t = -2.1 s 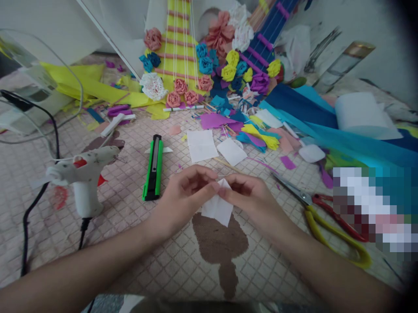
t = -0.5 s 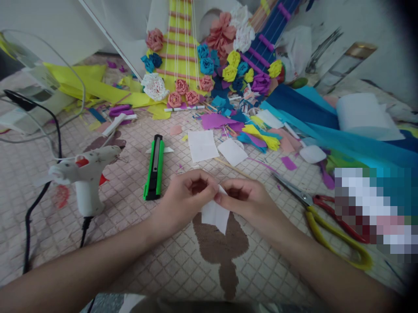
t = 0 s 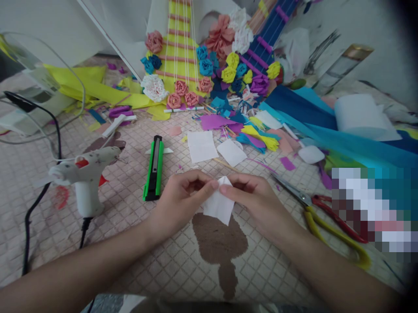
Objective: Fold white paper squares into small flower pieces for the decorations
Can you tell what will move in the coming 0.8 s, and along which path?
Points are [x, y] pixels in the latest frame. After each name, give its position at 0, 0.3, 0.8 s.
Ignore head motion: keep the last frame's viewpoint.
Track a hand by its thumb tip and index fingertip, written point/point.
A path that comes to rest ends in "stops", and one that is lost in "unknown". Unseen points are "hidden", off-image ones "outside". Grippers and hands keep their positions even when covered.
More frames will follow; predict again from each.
white paper square: [219, 203] [221, 200] [219, 194]
right hand: [220, 187]/[217, 188] [222, 185]/[219, 186] [229, 176]/[229, 191]

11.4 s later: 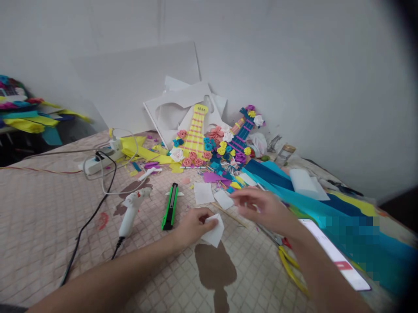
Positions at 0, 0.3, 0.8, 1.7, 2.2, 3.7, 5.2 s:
white paper square: [214, 231] [215, 233] [218, 213] [214, 227] [217, 228] [215, 225] [216, 224]
left hand: [217, 221]/[215, 226] [217, 221]/[216, 228] [216, 217]/[215, 222] [211, 229]/[212, 236] [220, 221]/[218, 233] [221, 219]/[218, 229] [220, 219]/[219, 228]
right hand: [229, 205]/[226, 196] [213, 217]/[213, 219] [224, 203]/[225, 208] [219, 218]/[216, 219] [220, 215]/[220, 217] [223, 219]/[218, 216] [221, 215]/[219, 214]

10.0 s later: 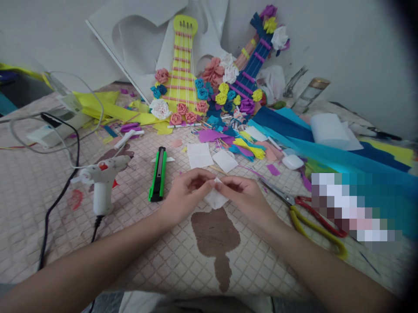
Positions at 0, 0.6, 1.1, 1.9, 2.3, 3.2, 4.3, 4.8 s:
white paper square: [216, 195] [216, 197] [217, 194] [218, 192] [219, 191] [215, 192] [204, 185] [202, 187]
left hand: [215, 183]/[215, 182] [215, 183]/[214, 188] [215, 183]/[215, 188] [214, 182]/[215, 188] [215, 182]/[214, 190] [213, 182]/[210, 192] [205, 177]/[208, 173] [188, 185]/[194, 185]
right hand: [218, 184]/[214, 187] [215, 188]/[214, 193] [217, 184]/[215, 188] [219, 182]/[216, 183] [219, 181]/[216, 181] [226, 179]/[221, 171] [219, 194]/[215, 192] [218, 192]/[213, 193]

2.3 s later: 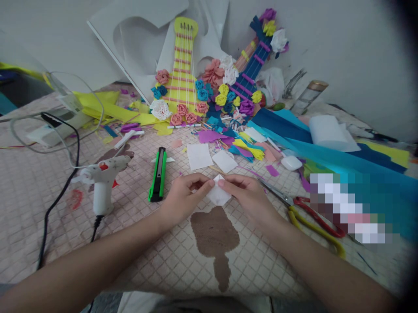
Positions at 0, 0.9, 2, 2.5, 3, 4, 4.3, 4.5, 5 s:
white paper square: [218, 191] [215, 192] [203, 185] [201, 187] [201, 186] [210, 189] stops
left hand: [215, 183]/[214, 190] [213, 182]/[209, 192] [205, 177]/[208, 173] [188, 185]/[193, 185] [190, 192]/[195, 193] [204, 196]/[205, 198] stops
right hand: [219, 181]/[215, 181] [225, 180]/[221, 171] [219, 194]/[214, 193] [217, 192]/[212, 193] [214, 192]/[210, 194] [218, 196]/[217, 198] stops

